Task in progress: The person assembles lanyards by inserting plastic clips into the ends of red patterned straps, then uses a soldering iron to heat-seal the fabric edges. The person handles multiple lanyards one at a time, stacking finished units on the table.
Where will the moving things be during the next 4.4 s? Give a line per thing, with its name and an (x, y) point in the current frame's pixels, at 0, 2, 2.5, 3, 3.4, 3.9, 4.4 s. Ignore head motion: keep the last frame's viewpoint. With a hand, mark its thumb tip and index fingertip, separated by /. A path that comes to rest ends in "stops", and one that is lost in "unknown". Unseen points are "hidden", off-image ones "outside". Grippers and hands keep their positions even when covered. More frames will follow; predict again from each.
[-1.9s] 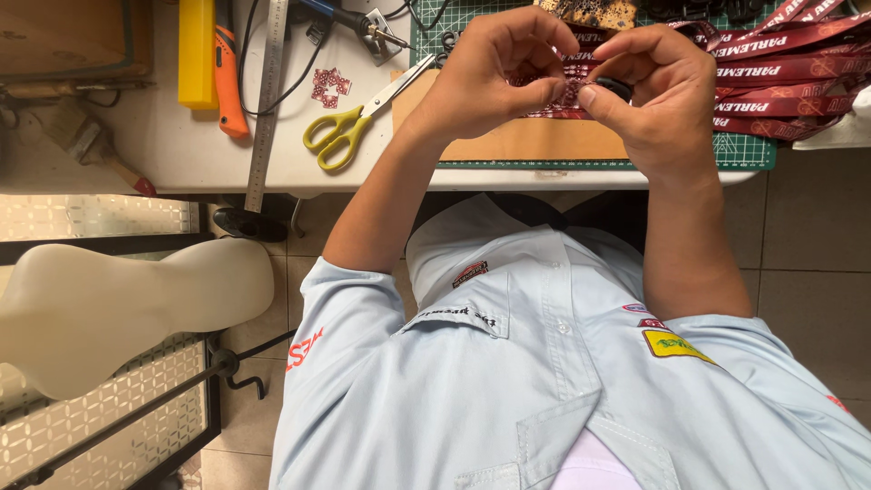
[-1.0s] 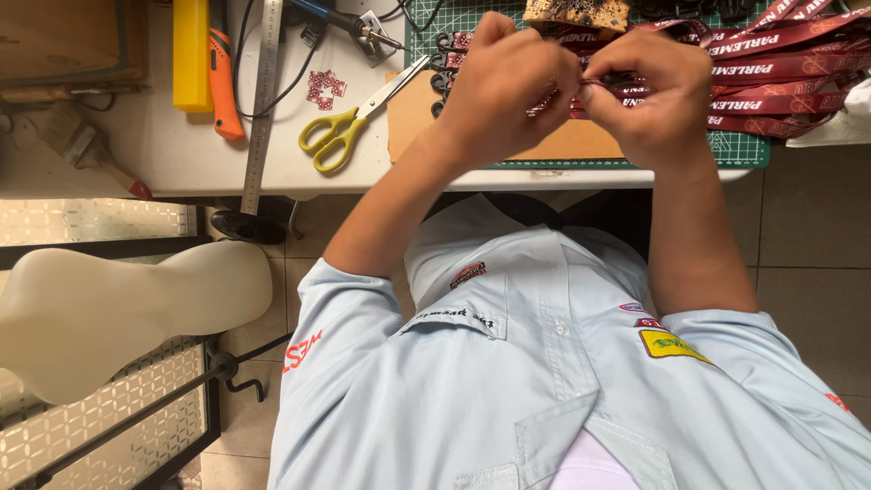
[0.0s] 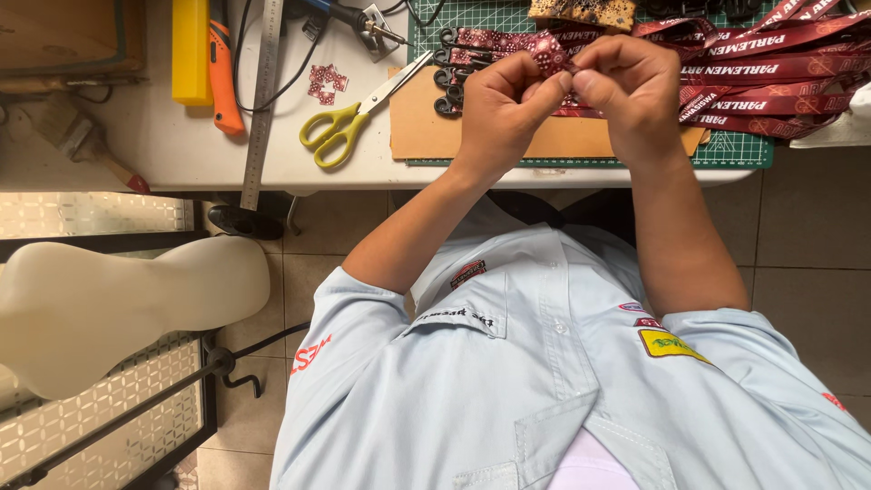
red patterned lanyard strap: (551, 56) (622, 56) (605, 90) (692, 58) (645, 28) (602, 46) (617, 83)
black oval plastic clip: hidden hidden (822, 93) (751, 63) hidden hidden hidden
left hand: (564, 80)/(555, 91) outside/(330, 9) (400, 123)/(397, 73) (646, 43)/(646, 25) (621, 52)/(631, 41) (583, 62)/(587, 64) (583, 113)/(580, 110)
right hand: (583, 79)/(578, 71) (780, 102)/(782, 103) (825, 80)/(824, 83) (794, 28)/(792, 29) (650, 51)/(650, 38) (613, 58)/(606, 65) (660, 72)/(654, 68)

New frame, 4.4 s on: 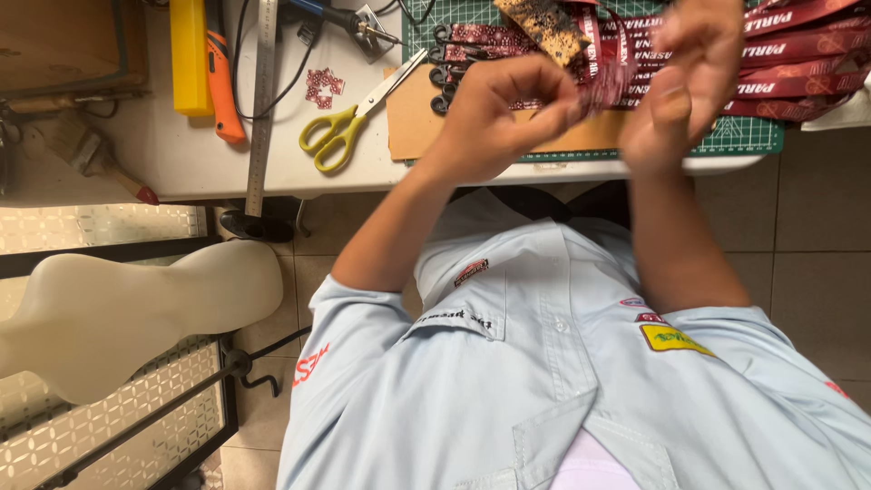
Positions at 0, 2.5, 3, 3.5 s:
red patterned lanyard strap: (608, 68) (582, 49) (617, 42) (564, 77)
left hand: (574, 103)/(571, 100) (387, 106)/(385, 104) (423, 98)/(422, 98) (509, 108)/(507, 108)
right hand: (654, 54)/(648, 50) (772, 54)/(791, 27) unknown

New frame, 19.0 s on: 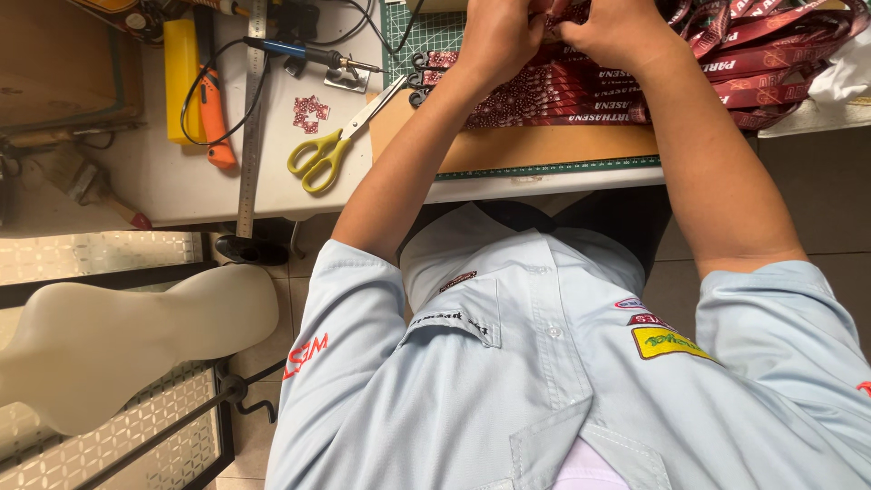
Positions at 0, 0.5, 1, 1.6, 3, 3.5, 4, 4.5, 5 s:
red patterned lanyard strap: (558, 19) (558, 22) (587, 30) (559, 77) (485, 135) (510, 119) (538, 105) (544, 110) (539, 103)
black oval plastic clip: hidden hidden hidden hidden (539, 62) (573, 36) (610, 30) (619, 38) (614, 44)
blue soldering iron: (308, 53) (308, 53) (308, 53) (308, 53) hidden (337, 63) (465, 133) (475, 135) (495, 141)
left hand: (542, 17)/(541, 2) (548, 14)/(549, 12) (545, 27)/(556, 9) (514, 78)/(498, 57) (314, 64)/(319, 76) (331, 73)/(339, 56) (474, 133)/(477, 104) (486, 135)/(487, 105) (503, 143)/(505, 113)
right hand: (560, 26)/(569, 9) (565, 9)/(571, 21) (570, 27)/(575, 9) (563, 50)/(564, 49) (528, 85)/(524, 76) (559, 53)/(557, 51) (592, 51)/(599, 34) (595, 57)/(601, 43) (589, 61)/(590, 53)

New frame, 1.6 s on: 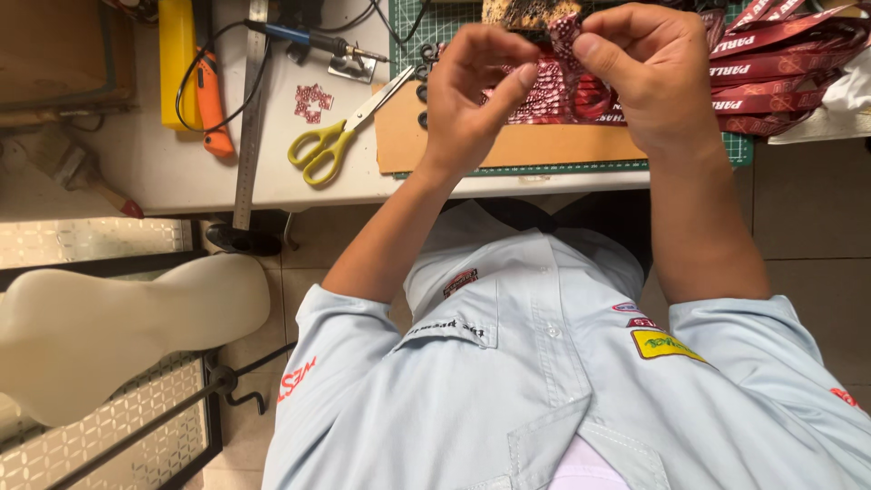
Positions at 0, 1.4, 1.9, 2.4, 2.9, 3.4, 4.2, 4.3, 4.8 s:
red patterned lanyard strap: (574, 65) (494, 124) (520, 108) (549, 94) (555, 99) (551, 92) (548, 99) (550, 102) (557, 102)
black oval plastic clip: hidden (553, 49) (589, 25) (627, 20) (636, 28) (630, 34) (610, 39) (599, 55) (594, 42)
blue soldering iron: (313, 38) hidden (348, 42) (481, 116) (491, 119) (511, 126) (477, 80) (493, 71) (484, 77)
left hand: (529, 64)/(514, 42) (318, 46)/(323, 59) (341, 53)/(349, 36) (488, 119)/(493, 88) (499, 121)/(503, 90) (516, 130)/(521, 98) (526, 81)/(514, 50) (549, 66)/(519, 52) (547, 89)/(510, 76)
right hand: (580, 38)/(580, 36) (541, 73)/(537, 64) (574, 42)/(571, 40) (608, 41)/(615, 24) (610, 47)/(617, 33) (604, 51)/(606, 43) (586, 61)/(589, 41) (575, 73)/(576, 50) (576, 67)/(571, 37)

